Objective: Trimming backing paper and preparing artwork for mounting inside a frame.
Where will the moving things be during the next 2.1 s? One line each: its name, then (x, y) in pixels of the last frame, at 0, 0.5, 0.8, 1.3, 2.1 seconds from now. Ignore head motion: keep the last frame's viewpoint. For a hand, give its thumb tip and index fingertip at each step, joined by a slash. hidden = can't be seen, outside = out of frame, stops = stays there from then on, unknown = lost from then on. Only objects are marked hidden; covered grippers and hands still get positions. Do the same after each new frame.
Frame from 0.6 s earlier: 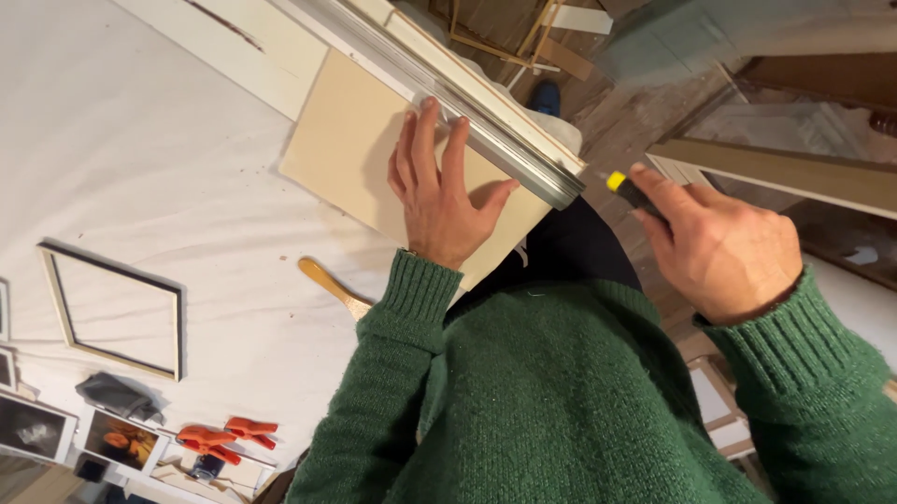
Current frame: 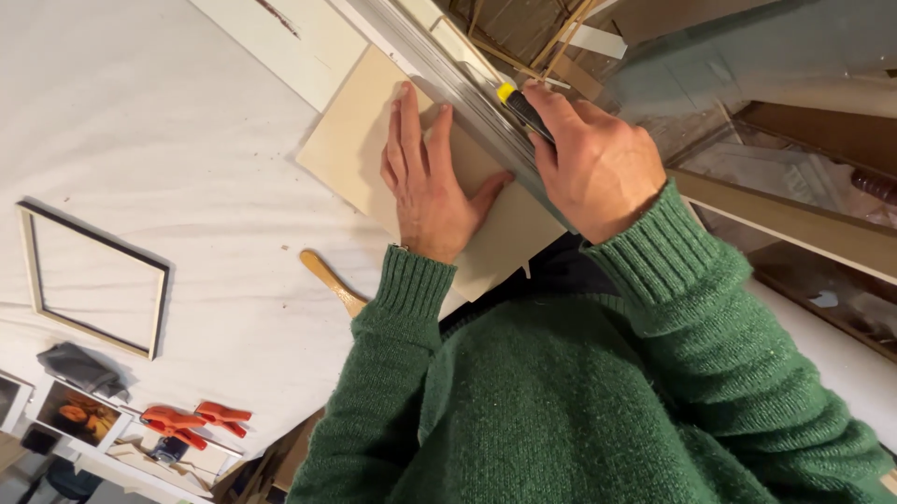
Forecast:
black and yellow utility knife: (523, 108) (517, 107) (518, 106) (517, 104) (505, 105)
left hand: (506, 174)/(442, 105) (505, 174)/(442, 102) (504, 176)/(441, 101) (507, 177)/(443, 99) (501, 179)/(466, 101)
right hand: (535, 138)/(530, 83) (530, 133)/(524, 81) (530, 133)/(523, 81) (528, 133)/(523, 81) (522, 131)/(511, 78)

